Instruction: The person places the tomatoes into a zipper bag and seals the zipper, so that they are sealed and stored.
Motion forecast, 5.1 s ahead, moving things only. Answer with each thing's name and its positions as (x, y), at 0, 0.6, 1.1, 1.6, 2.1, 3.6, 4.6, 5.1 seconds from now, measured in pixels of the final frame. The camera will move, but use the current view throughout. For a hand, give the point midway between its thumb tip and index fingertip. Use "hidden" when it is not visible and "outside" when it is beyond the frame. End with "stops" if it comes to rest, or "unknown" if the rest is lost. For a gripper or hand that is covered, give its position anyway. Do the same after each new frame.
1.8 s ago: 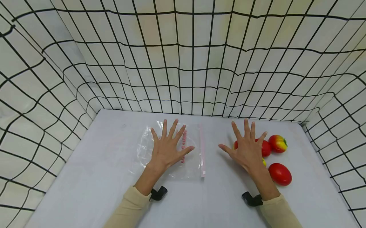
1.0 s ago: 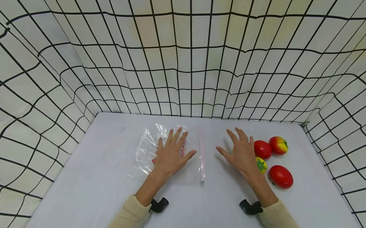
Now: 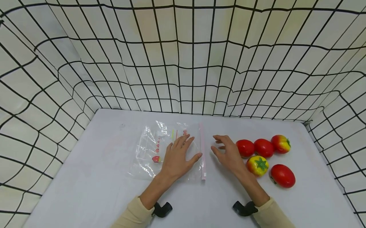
left hand: (190, 145) (192, 148) (193, 150) (191, 149) (190, 146) (184, 147) (178, 152) (182, 153)
right hand: (205, 143) (199, 147) (197, 148) (198, 149) (198, 149) (197, 144) stops

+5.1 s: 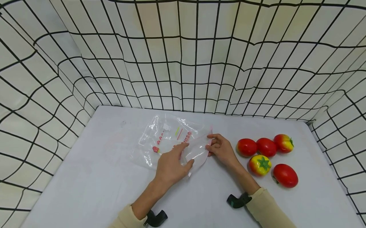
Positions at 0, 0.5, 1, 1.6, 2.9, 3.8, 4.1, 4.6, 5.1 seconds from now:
right hand: (200, 142) (200, 141) (201, 140) (201, 140) (207, 140) (225, 137) (230, 137) (238, 138) (242, 140)

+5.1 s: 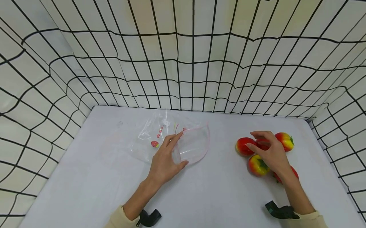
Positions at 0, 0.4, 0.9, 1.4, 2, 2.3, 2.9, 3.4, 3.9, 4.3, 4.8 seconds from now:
red tomato with yellow top: (245, 146) (245, 146) (241, 147) (239, 147) (235, 148) (232, 147) (227, 143) (220, 140) (212, 143) (207, 144) (206, 142)
right hand: (242, 139) (243, 140) (237, 144) (233, 147) (229, 149) (227, 148) (221, 144) (215, 142) (207, 144) (203, 144) (201, 142)

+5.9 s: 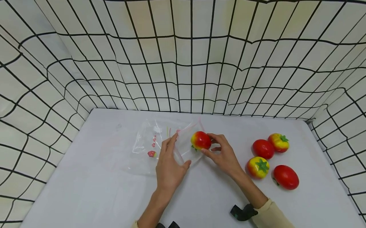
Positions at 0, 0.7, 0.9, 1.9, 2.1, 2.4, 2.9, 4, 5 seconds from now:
red tomato with yellow top: (201, 141) (198, 138) (197, 138) (186, 139) (182, 140) stops
right hand: (197, 142) (194, 139) (192, 140) (187, 139) (186, 140) (191, 138) (200, 136) (222, 133) (237, 135)

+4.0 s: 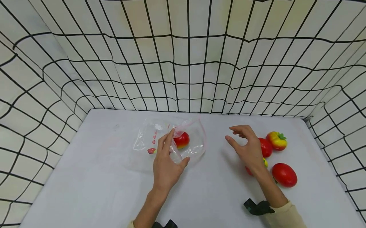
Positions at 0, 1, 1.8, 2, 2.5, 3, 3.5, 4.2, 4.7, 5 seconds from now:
solid red tomato: (262, 148) (262, 148) (262, 148) (262, 148) (261, 147) (260, 147) (254, 147) (252, 144) (246, 141) (243, 141)
right hand: (221, 132) (236, 134) (245, 138) (249, 139) (253, 142) (251, 145) (246, 145) (245, 142) (241, 140) (237, 140)

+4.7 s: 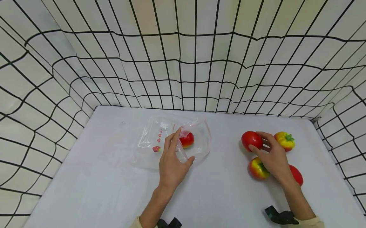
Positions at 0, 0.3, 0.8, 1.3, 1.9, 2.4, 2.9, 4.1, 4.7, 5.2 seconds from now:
solid red tomato: (252, 141) (248, 141) (242, 140) (234, 140) (225, 142) (219, 143) (216, 143) (207, 141) (205, 141) (204, 139)
right hand: (246, 140) (242, 140) (236, 139) (229, 140) (219, 141) (213, 142) (209, 142) (201, 140) stops

